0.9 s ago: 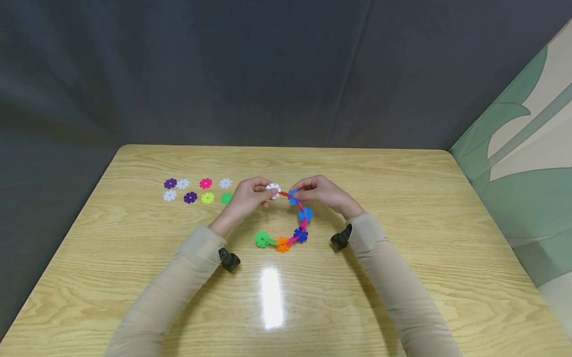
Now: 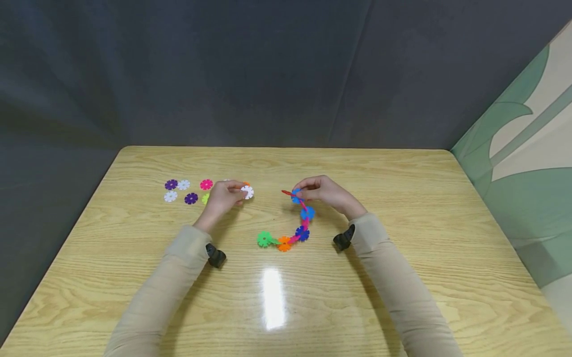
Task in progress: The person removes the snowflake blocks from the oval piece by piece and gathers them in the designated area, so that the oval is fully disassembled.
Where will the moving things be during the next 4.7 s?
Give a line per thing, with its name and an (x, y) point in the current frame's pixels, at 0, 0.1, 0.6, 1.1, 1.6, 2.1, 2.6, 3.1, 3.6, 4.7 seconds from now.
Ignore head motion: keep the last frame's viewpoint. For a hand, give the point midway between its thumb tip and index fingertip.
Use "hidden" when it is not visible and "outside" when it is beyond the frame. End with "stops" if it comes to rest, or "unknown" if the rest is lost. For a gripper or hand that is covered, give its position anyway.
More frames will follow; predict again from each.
red snowflake block: (287, 192) (287, 192) (286, 193) (286, 194) (284, 195) (283, 195) (282, 195) (276, 193) (260, 188) (262, 190)
left hand: (253, 190) (251, 192) (251, 198) (252, 197) (271, 187) (295, 195) (295, 196) (287, 191) (268, 187) (267, 188)

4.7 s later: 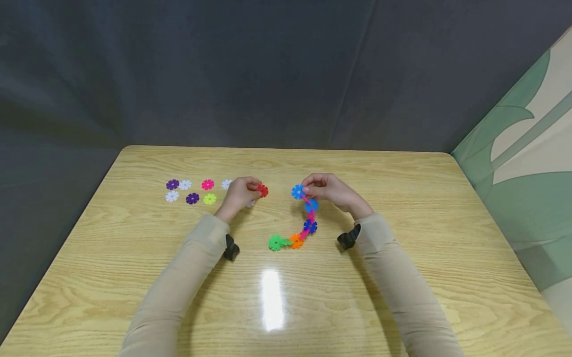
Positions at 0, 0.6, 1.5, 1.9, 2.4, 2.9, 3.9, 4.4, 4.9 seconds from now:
light blue snowflake block: (299, 191) (295, 194) (289, 199) (280, 195) stops
pink snowflake block: (306, 198) (305, 199) (298, 203) (290, 199) (289, 196) stops
light blue snowflake block: (311, 206) (311, 205) (305, 208) (298, 202) (297, 198) stops
pink snowflake block: (311, 216) (314, 215) (308, 218) (304, 210) (304, 205) stops
dark blue snowflake block: (310, 226) (314, 224) (310, 227) (308, 220) (308, 215) stops
left hand: (268, 189) (267, 185) (292, 194) (286, 192) stops

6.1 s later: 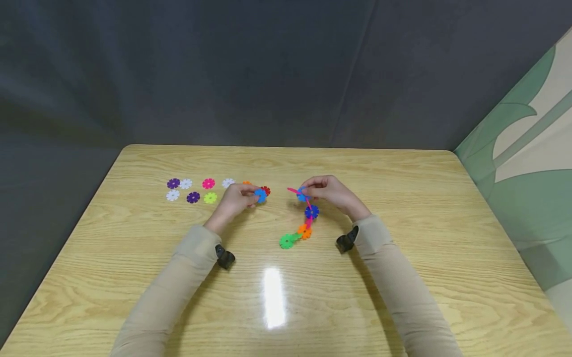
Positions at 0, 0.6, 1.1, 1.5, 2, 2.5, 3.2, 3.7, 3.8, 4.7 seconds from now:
chain of colorful snowflake blocks: (309, 222) (308, 222) (307, 221) (308, 223) (307, 224) (308, 223) (309, 230) (313, 232) (315, 233) (316, 237)
light blue snowflake block: (260, 196) (266, 203) stops
pink snowflake block: (293, 190) (292, 191) (290, 191) (287, 194) (284, 195) (283, 193) (286, 199) (286, 203) stops
light blue snowflake block: (302, 194) (302, 195) (300, 195) (298, 196) (295, 197) (294, 196) (298, 202) (297, 204) (298, 206) (297, 212)
pink snowflake block: (308, 202) (308, 202) (306, 202) (305, 203) (303, 205) (302, 203) (306, 211) (307, 213) (307, 214) (307, 219)
dark blue snowflake block: (312, 212) (311, 212) (309, 212) (310, 212) (308, 213) (309, 211) (311, 219) (314, 220) (315, 221) (315, 226)
left hand: (266, 193) (271, 202) (276, 196) (297, 194) (297, 196) (297, 195) (300, 200) (301, 205) (301, 206) (300, 215)
right hand: (309, 191) (307, 191) (305, 192) (302, 193) (298, 195) (299, 195) (301, 200) (300, 206) (301, 207) (300, 211)

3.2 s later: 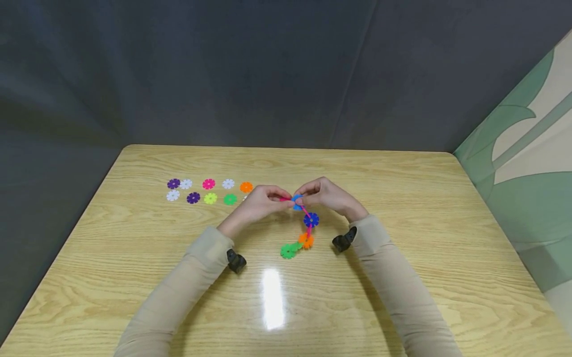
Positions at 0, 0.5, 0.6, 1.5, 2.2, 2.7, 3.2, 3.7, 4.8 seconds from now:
chain of colorful snowflake blocks: (309, 231) (313, 233) (314, 233) (316, 237) (323, 224) (340, 222) (331, 219) (325, 218) (320, 217)
pink snowflake block: (286, 199) (286, 204) (287, 205) (287, 209) (272, 199) (263, 192) (266, 190) (278, 192) (281, 193)
light blue snowflake block: (298, 202) (297, 205) (298, 207) (297, 213) (311, 197) (331, 192) (326, 191) (321, 190) (311, 190)
pink snowflake block: (306, 211) (307, 214) (307, 215) (307, 220) (319, 205) (338, 201) (332, 199) (327, 198) (318, 197)
dark blue snowflake block: (311, 220) (314, 221) (314, 222) (315, 227) (325, 213) (343, 210) (334, 207) (328, 206) (322, 204)
left hand: (300, 201) (301, 205) (301, 207) (300, 216) unknown
right hand: (301, 201) (300, 207) (301, 208) (300, 212) (316, 196) (335, 191) (330, 189) (328, 187) (321, 187)

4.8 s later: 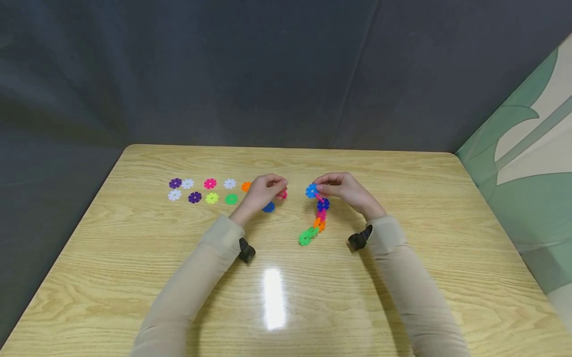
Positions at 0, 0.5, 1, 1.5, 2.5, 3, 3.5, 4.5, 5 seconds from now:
light blue snowflake block: (312, 190) (306, 195) (295, 191) (292, 191) (285, 192) (285, 205) (285, 208) stops
pink snowflake block: (319, 197) (313, 201) (304, 195) (302, 195) stops
dark blue snowflake block: (323, 204) (316, 208) (312, 202) (309, 199) stops
left hand: (294, 183) (311, 191) (301, 186) (301, 189) (295, 190) (292, 203) (292, 207) (309, 194) (309, 194)
right hand: (322, 187) (316, 190) (316, 196) (316, 197) (315, 196) (319, 194) (319, 192) (315, 195) (315, 195)

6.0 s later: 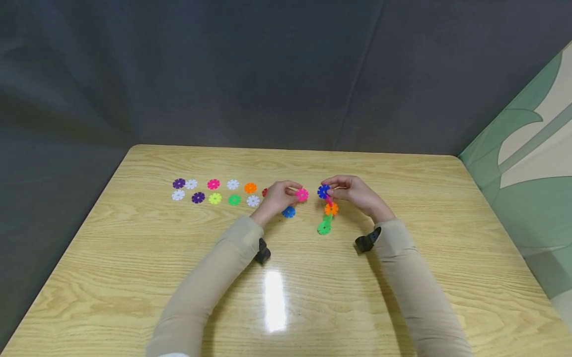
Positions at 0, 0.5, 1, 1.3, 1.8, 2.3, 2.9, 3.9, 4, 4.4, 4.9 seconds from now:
dark blue snowflake block: (324, 191) (321, 192) (315, 196) (309, 194) (301, 194) (301, 193) (299, 195) (306, 214) stops
left hand: (308, 193) (306, 192) (323, 195) (318, 193) (311, 193) (311, 191) (308, 194) (312, 206) (313, 202) (318, 194) (319, 196)
right hand: (332, 189) (330, 189) (326, 192) (325, 193) (325, 199) (325, 198) (327, 198) (331, 193) (330, 193) (324, 197) (323, 197)

